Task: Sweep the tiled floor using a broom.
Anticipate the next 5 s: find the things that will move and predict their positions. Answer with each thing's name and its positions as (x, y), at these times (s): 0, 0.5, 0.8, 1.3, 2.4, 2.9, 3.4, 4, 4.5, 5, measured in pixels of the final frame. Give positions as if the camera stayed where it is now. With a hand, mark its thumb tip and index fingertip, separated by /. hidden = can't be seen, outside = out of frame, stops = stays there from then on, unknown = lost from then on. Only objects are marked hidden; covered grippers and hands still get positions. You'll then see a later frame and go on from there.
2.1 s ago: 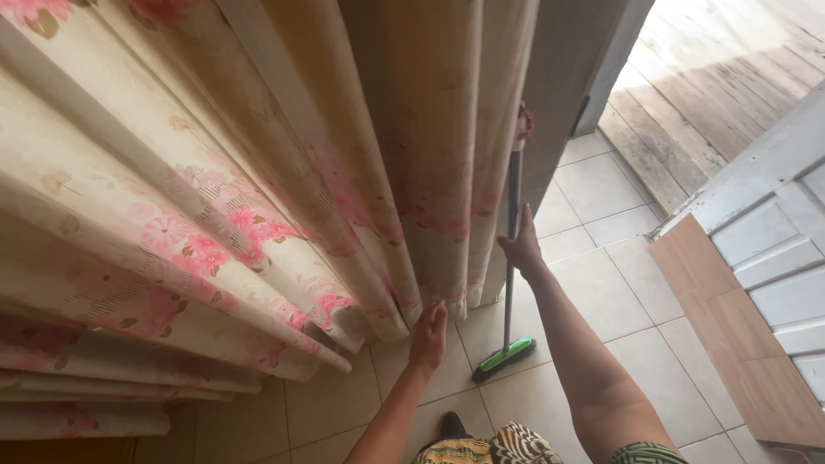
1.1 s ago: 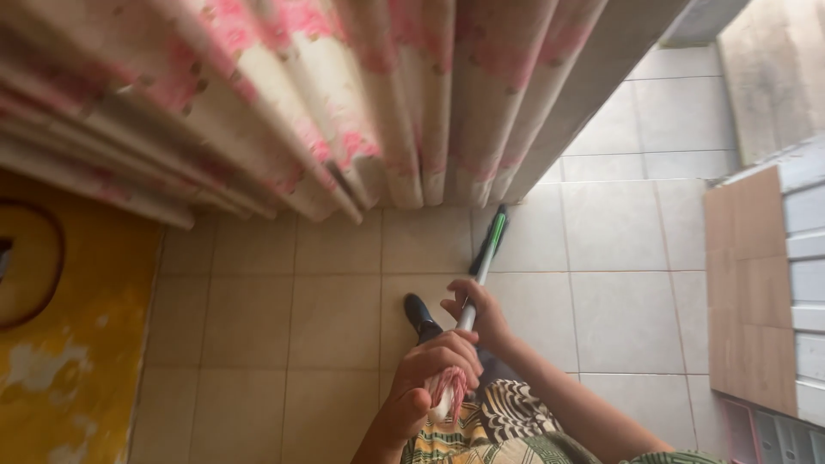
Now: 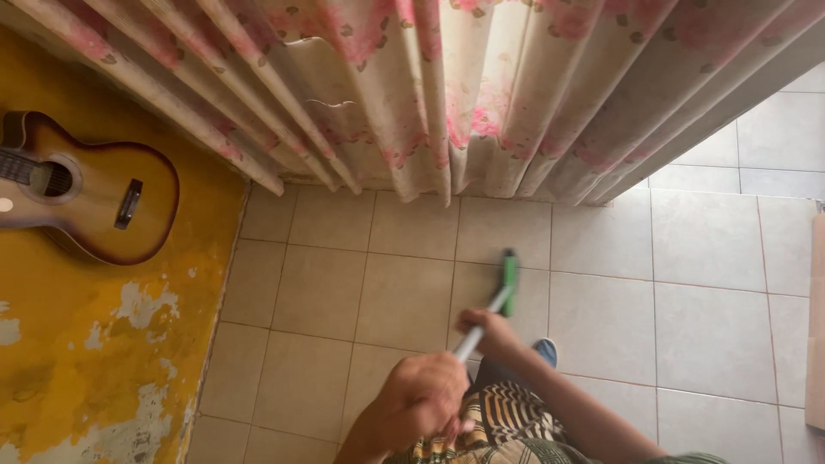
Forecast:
green broom with grey handle: (494, 308) (412, 318) (336, 323) (475, 317) (402, 336) (348, 343) (286, 294) (288, 232) (142, 215) (225, 200)
left hand: (445, 414)/(437, 424) outside (409, 422)/(397, 429) (404, 381)/(417, 388) (356, 429)/(351, 433) outside (276, 382)/(264, 381) (223, 300)/(220, 305) (103, 247)/(91, 254) (88, 230)/(87, 238)
right hand: (460, 329)/(461, 327) (394, 342)/(399, 338) (346, 336)/(349, 330) (455, 327)/(457, 322) (407, 333)/(408, 328) (359, 338)/(361, 333) (313, 312)/(314, 307) (297, 273)/(297, 272) (182, 262)/(187, 259) (255, 242)/(257, 241)

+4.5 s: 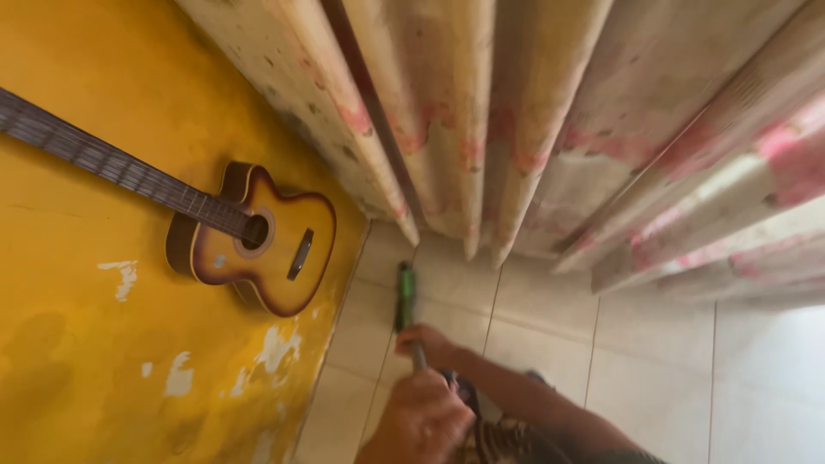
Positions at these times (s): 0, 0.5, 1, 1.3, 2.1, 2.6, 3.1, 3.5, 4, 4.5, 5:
green broom with grey handle: (412, 330) (492, 318) (369, 273) (386, 257) (501, 297) (500, 303) (549, 314) (481, 279) (621, 319) (450, 301) (526, 324)
left hand: (469, 428)/(449, 432) (404, 371)/(396, 377) unknown
right hand: (399, 359)/(402, 355) (464, 339)/(466, 339) (352, 289)/(357, 286) (376, 272)/(381, 270) (464, 321)/(467, 321) (471, 320)/(472, 317) (504, 326)/(506, 325) (461, 288)/(461, 289) (572, 329)/(570, 324) (429, 315)/(431, 309) (495, 341)/(496, 338)

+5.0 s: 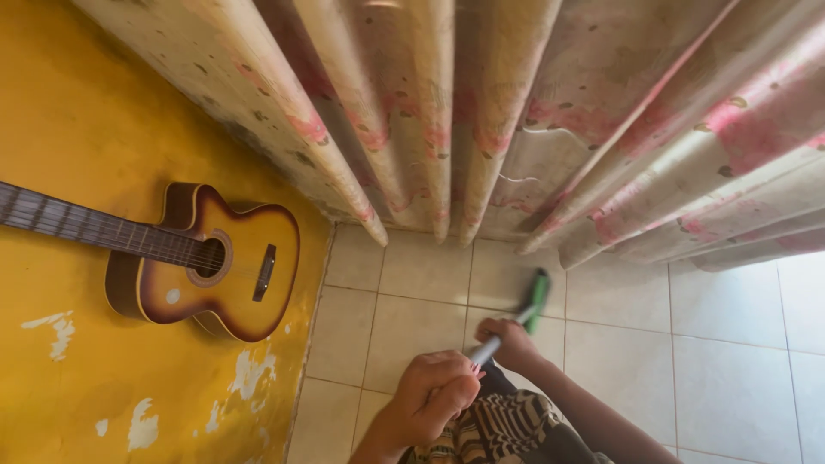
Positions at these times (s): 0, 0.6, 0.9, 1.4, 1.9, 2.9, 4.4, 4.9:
green broom with grey handle: (513, 325) (348, 299) (350, 290) (337, 270) (435, 249) (465, 291) (577, 305) (551, 303)
left hand: (472, 391)/(464, 402) (445, 373)/(434, 378) (429, 343)/(417, 353) (415, 325)/(407, 327) (434, 284)/(430, 289) (560, 338)/(552, 334) (590, 336)/(577, 347) (580, 376)/(566, 373)
right hand: (481, 340)/(481, 337) (355, 334)/(352, 318) (357, 318)/(358, 306) (344, 290)/(347, 286) (425, 293)/(421, 280) (458, 320)/(453, 301) (521, 322)/(527, 318) (492, 316)/(506, 322)

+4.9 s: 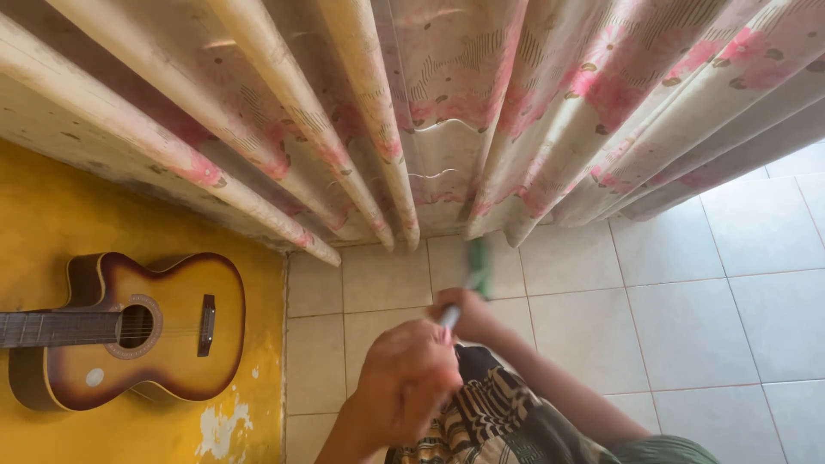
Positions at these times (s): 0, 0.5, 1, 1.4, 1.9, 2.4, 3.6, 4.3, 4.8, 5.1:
green broom with grey handle: (464, 294) (432, 273) (542, 272) (407, 298) (460, 279) (458, 309) (386, 409) outside outside outside
left hand: (456, 368)/(451, 367) (495, 326)/(482, 329) (495, 294)/(501, 295) (494, 375)/(480, 369) (490, 342)/(485, 344) (418, 350)/(418, 372) outside outside outside outside
right hand: (430, 315)/(445, 318) (428, 305)/(428, 300) (508, 287)/(516, 287) (413, 329)/(413, 326) (453, 308)/(451, 299) (440, 326)/(441, 323) (373, 402)/(388, 403) outside outside outside

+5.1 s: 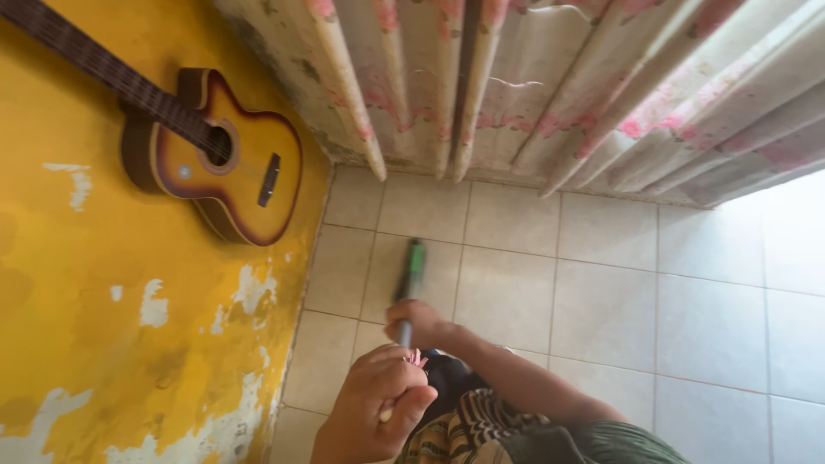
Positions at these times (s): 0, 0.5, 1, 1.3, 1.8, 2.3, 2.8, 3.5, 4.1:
green broom with grey handle: (409, 307) (589, 303) (493, 318) (591, 331) (644, 323) (556, 323) (681, 333) (573, 289) (610, 316)
left hand: (435, 388)/(417, 386) (554, 354)/(556, 353) (642, 407)/(614, 401) (674, 436)/(649, 425) (664, 402)/(645, 414) (716, 445)/(687, 432) (646, 369)/(643, 382) (683, 367)/(653, 366) (625, 380)/(616, 398)
right hand: (390, 332)/(398, 328) (529, 318)/(539, 319) (466, 344)/(476, 340) (528, 353)/(531, 346) (556, 331)/(567, 333) (504, 346)/(511, 341) (598, 335)/(606, 336) (530, 322)/(530, 298) (534, 324)/(545, 324)

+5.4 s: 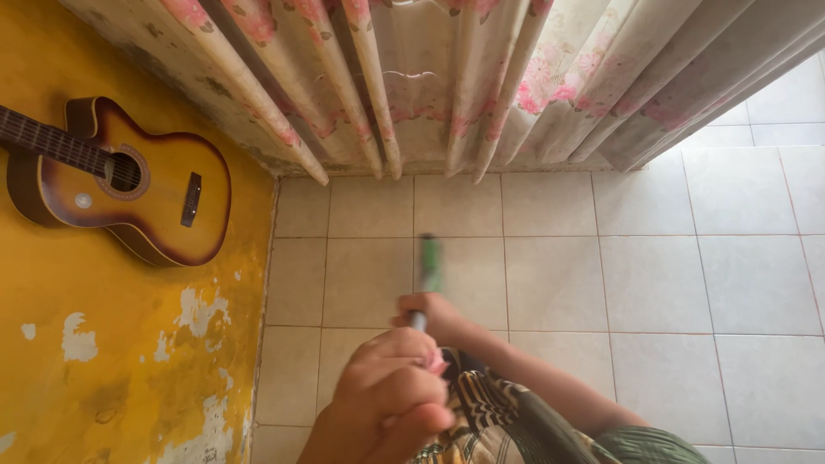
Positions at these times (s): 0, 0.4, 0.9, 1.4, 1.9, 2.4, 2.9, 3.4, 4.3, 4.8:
green broom with grey handle: (423, 296) (401, 290) (492, 302) (280, 319) (389, 297) (262, 323) (269, 309) (414, 285) (520, 259) (458, 296)
left hand: (449, 385)/(433, 386) (462, 348)/(447, 351) (410, 323)/(414, 345) (351, 351)/(340, 359) (315, 339)/(319, 349) (193, 400)/(194, 408) (237, 379)/(221, 378) (301, 326)/(312, 341) (504, 287)/(495, 296) (548, 390)/(519, 382)
right hand: (398, 322)/(410, 319) (395, 321)/(402, 315) (462, 317)/(469, 316) (293, 340)/(303, 330) (392, 327)/(397, 321) (276, 353)/(285, 353) (284, 345)/(298, 340) (396, 313)/(405, 313) (487, 284)/(495, 281) (424, 329)/(437, 327)

